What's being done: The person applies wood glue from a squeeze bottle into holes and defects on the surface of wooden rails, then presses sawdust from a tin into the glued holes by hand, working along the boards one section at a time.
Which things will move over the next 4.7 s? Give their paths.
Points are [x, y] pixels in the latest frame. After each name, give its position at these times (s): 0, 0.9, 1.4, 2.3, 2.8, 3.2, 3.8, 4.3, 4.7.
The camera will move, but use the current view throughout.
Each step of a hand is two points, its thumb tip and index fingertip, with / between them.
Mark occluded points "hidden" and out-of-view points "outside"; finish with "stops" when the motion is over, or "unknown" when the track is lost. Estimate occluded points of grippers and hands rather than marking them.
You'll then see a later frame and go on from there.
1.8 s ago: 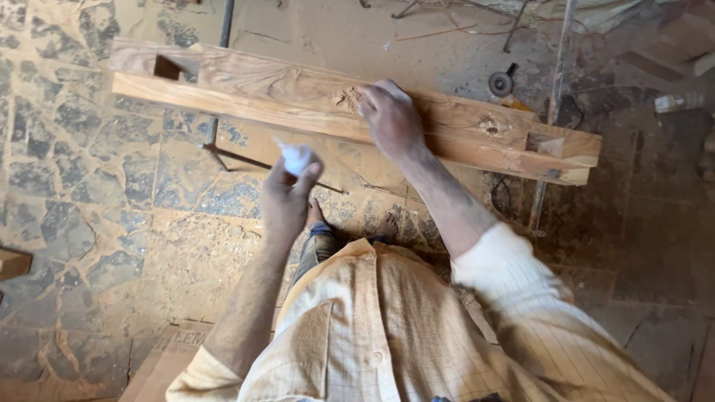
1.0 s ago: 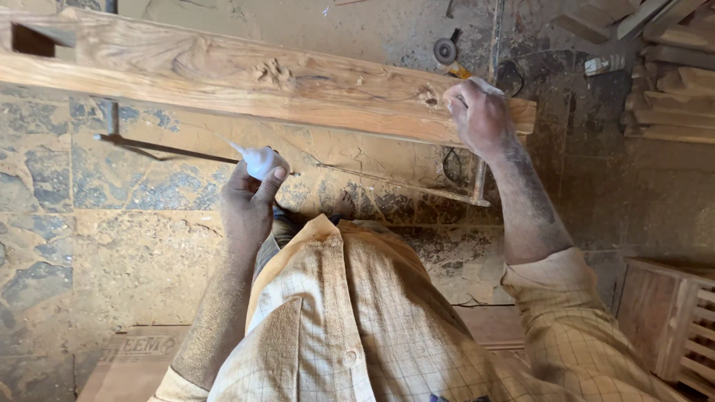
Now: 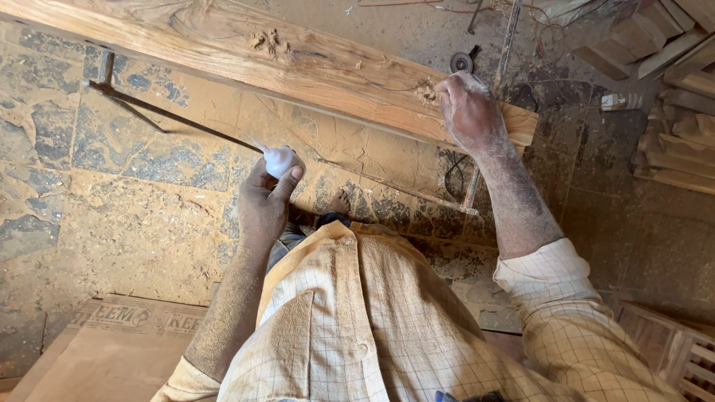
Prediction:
white plastic glue bottle: [278, 161] [282, 166] [273, 166] [274, 158] [303, 149] [308, 143] [250, 129] [201, 115] [181, 109]
left hand: [297, 171]/[289, 158] [300, 176]/[289, 164] [291, 175]/[284, 160] [290, 170]/[284, 151] [321, 162]/[315, 147] [322, 158]/[314, 143] [266, 144]/[259, 134] [216, 128]/[209, 115] [203, 123]/[202, 109]
right hand: [441, 93]/[444, 87] [450, 88]/[443, 83] [419, 120]/[459, 85] [424, 162]/[427, 149] [434, 195]/[435, 197] [400, 185]/[406, 185] [351, 143]/[358, 131] [314, 102]/[368, 45] [303, 91]/[328, 40]

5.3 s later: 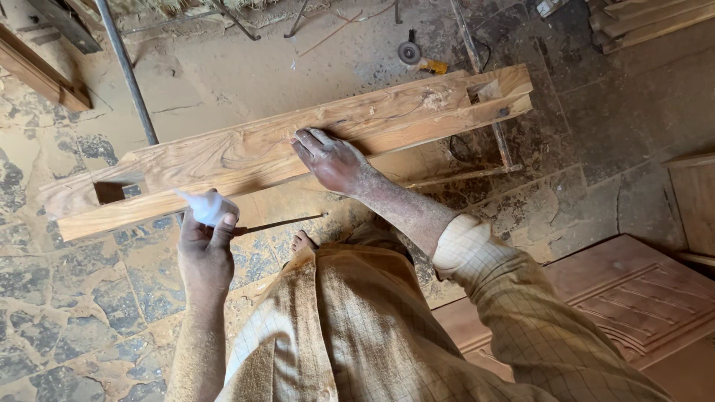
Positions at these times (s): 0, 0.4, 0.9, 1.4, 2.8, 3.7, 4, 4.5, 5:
white plastic glue bottle: [207, 208] [161, 188] [131, 185] [160, 145] outside outside [8, 274] [48, 164] [23, 185]
left hand: [229, 216]/[219, 199] [192, 198]/[169, 188] [155, 202]/[131, 179] [173, 167]/[162, 142] outside outside [1, 292]/[2, 254] [10, 273]/[39, 226] [62, 243]/[81, 199]
right hand: [312, 156]/[296, 139] [287, 149]/[286, 135] [270, 160]/[268, 149] [231, 179]/[220, 176] [261, 149]/[270, 80] [83, 243]/[30, 148] [67, 276]/[22, 219] [24, 189]/[36, 161] outside/[8, 167]

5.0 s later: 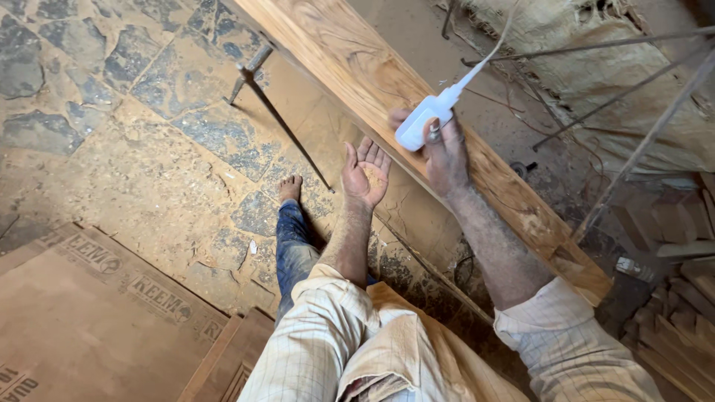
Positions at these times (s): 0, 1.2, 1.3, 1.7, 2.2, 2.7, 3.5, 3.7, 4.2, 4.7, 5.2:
white plastic glue bottle: [426, 121] [399, 140] [390, 151] [463, 230] [503, 347] [521, 339] [545, 304] [552, 267] [523, 218] [475, 186] [467, 170]
long mortised wooden rail: [419, 125] [419, 125] [419, 125] [419, 125] [411, 137] [400, 145] [423, 128] stops
left hand: [340, 126]/[376, 115] [338, 111]/[377, 101] [339, 111]/[376, 101] [386, 112]/[411, 102] [441, 94]/[463, 95] [405, 111]/[418, 113] [375, 139]/[388, 148] [327, 111]/[345, 130] outside outside outside
right hand: [436, 112]/[418, 90] [391, 140]/[387, 105] [385, 150]/[385, 115] [459, 245]/[446, 226] [507, 354]/[498, 330] [524, 348]/[524, 320] [551, 315]/[549, 283] [555, 278]/[555, 246] [530, 225]/[530, 202] [479, 193]/[493, 172] [464, 175]/[484, 158]

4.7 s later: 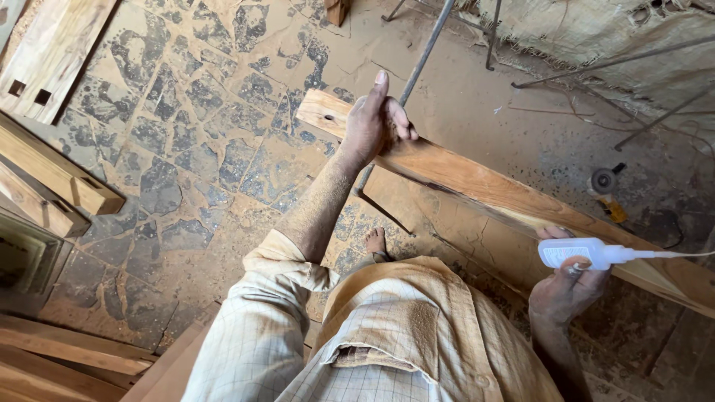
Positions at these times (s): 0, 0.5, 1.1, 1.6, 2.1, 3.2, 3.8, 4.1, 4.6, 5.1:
white plastic glue bottle: [577, 254] [567, 245] [571, 241] [509, 188] [360, 181] [304, 121] [308, 118] [305, 114] [312, 111] [311, 108]
left hand: [378, 74]/[399, 123] [370, 65]/[390, 113] [385, 95]/[422, 89] [298, 128]/[278, 117] [370, 200]/[365, 180] [312, 142]/[312, 123] [315, 139]/[315, 121] [311, 137]/[312, 117] [318, 134]/[321, 118] [317, 130]/[320, 116]
right hand: [583, 263]/[589, 236] [568, 255]/[578, 229] [576, 249]/[591, 222] [506, 196]/[508, 173] [369, 202]/[385, 153] [377, 182]/[418, 144] [366, 182]/[396, 140] [356, 200]/[384, 155] [373, 189]/[400, 149] [385, 179]/[405, 147]

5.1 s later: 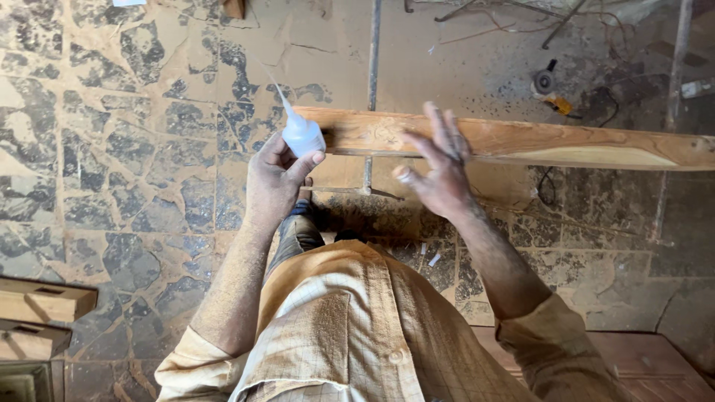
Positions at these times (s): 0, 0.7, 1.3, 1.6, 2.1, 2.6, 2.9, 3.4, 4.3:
white plastic glue bottle: [302, 134] [289, 135] stops
left hand: [319, 154]/[312, 137] [307, 153]/[300, 137] [304, 151]/[295, 133] stops
right hand: [393, 171]/[400, 132] [367, 192]/[390, 136] [369, 179]/[385, 121] [379, 175]/[405, 112] [373, 180]/[394, 123] [366, 165]/[378, 110] [386, 177]/[391, 122] [379, 172]/[402, 116] [374, 182]/[387, 125]

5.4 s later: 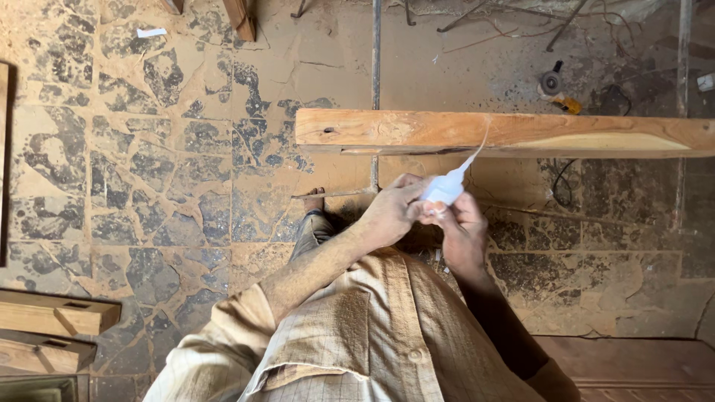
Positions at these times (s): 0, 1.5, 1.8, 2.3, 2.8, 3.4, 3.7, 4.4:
white plastic glue bottle: [442, 191] [470, 180] [472, 179] [473, 177] [473, 176] [470, 174] stops
left hand: [430, 204]/[439, 180] [315, 141]/[292, 97] stops
right hand: [438, 202]/[435, 193] [464, 184]/[477, 171] [466, 183]/[479, 169] [468, 182]/[482, 166] [469, 182]/[481, 165] [464, 179]/[477, 163] stops

